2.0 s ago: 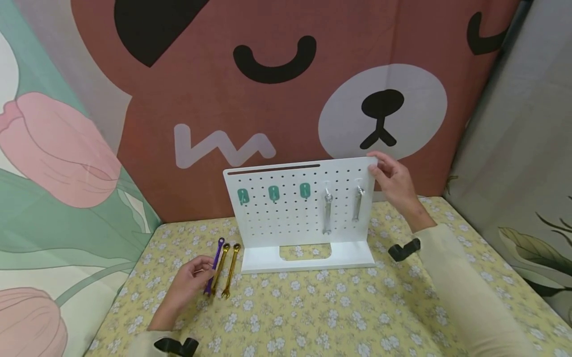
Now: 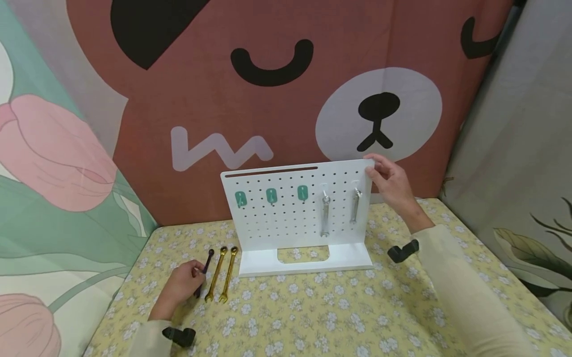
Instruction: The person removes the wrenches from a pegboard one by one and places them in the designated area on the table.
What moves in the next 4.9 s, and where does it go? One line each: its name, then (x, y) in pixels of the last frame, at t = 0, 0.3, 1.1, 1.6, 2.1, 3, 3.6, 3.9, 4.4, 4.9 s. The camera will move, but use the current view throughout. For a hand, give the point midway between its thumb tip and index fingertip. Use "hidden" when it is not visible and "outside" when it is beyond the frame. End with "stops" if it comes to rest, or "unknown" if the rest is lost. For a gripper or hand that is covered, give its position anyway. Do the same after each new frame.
left hand: (206, 274) (205, 274) (206, 274) (228, 266) (267, 257) (309, 234) (318, 225) (323, 223) (331, 226) (331, 232)

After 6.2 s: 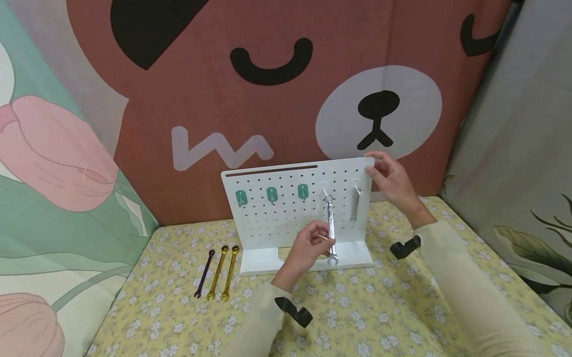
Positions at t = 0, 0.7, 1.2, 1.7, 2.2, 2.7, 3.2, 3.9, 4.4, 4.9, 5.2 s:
large silver wrench: (332, 230) (332, 229) (332, 231) (317, 239) (294, 250) (266, 257) (242, 261) (212, 260) (204, 263) (200, 268) (198, 271)
left hand: (336, 237) (338, 234) (337, 236) (321, 243) (297, 254) (269, 260) (244, 263) (215, 258) (206, 262) (203, 268) (200, 269)

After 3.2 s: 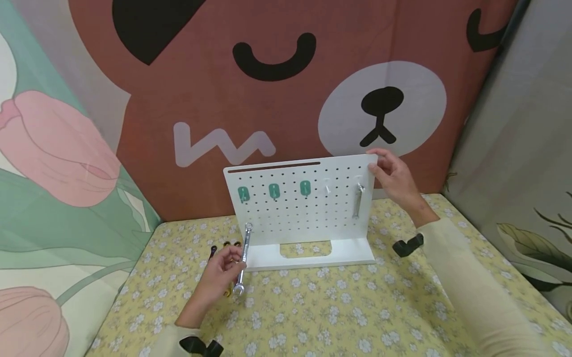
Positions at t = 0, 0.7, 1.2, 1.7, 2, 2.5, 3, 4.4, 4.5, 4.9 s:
large silver wrench: (244, 258) (215, 256) (206, 259) (202, 264) (200, 267) (200, 269) (200, 268) hidden hidden (198, 269)
left hand: (247, 260) (218, 254) (208, 258) (205, 264) (202, 265) (202, 266) (200, 267) (214, 256) (224, 252) (276, 241)

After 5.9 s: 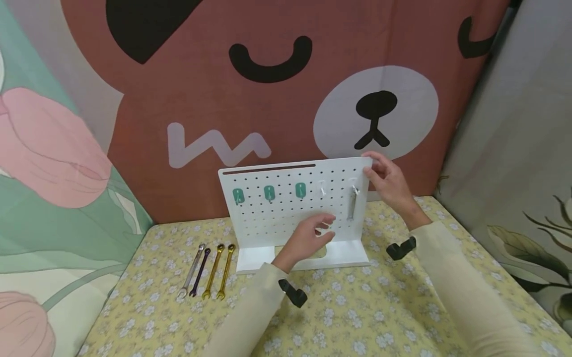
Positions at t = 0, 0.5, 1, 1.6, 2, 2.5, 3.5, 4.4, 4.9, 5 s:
small silver wrench: (352, 204) (352, 204) (352, 206) (357, 208) (359, 214) (360, 218) (360, 218) (358, 219) (339, 228) (333, 231)
left hand: (337, 226) (352, 216) (354, 213) (360, 213) (365, 221) (366, 223) (366, 213) (365, 214) (345, 223) (339, 226)

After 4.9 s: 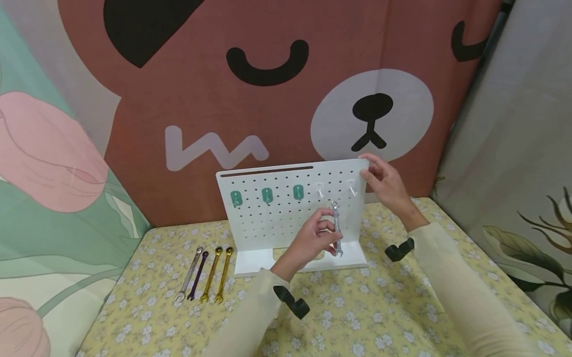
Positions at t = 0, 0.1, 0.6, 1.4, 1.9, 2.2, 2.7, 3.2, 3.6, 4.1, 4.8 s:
small silver wrench: (337, 229) (331, 232) (304, 244) (257, 254) (228, 257) (211, 263) (192, 261) (181, 265) (177, 269) (177, 272) (178, 274)
left hand: (343, 224) (337, 228) (309, 240) (262, 250) (233, 250) (217, 250) (197, 252) (189, 259) (184, 264) (184, 269) (183, 270)

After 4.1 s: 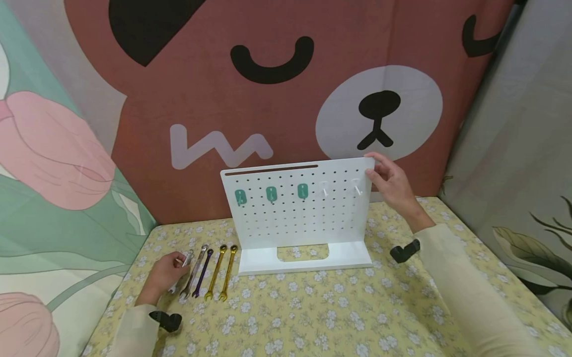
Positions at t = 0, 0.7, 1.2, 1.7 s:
left hand: (189, 267) (188, 268) (186, 268) (195, 252)

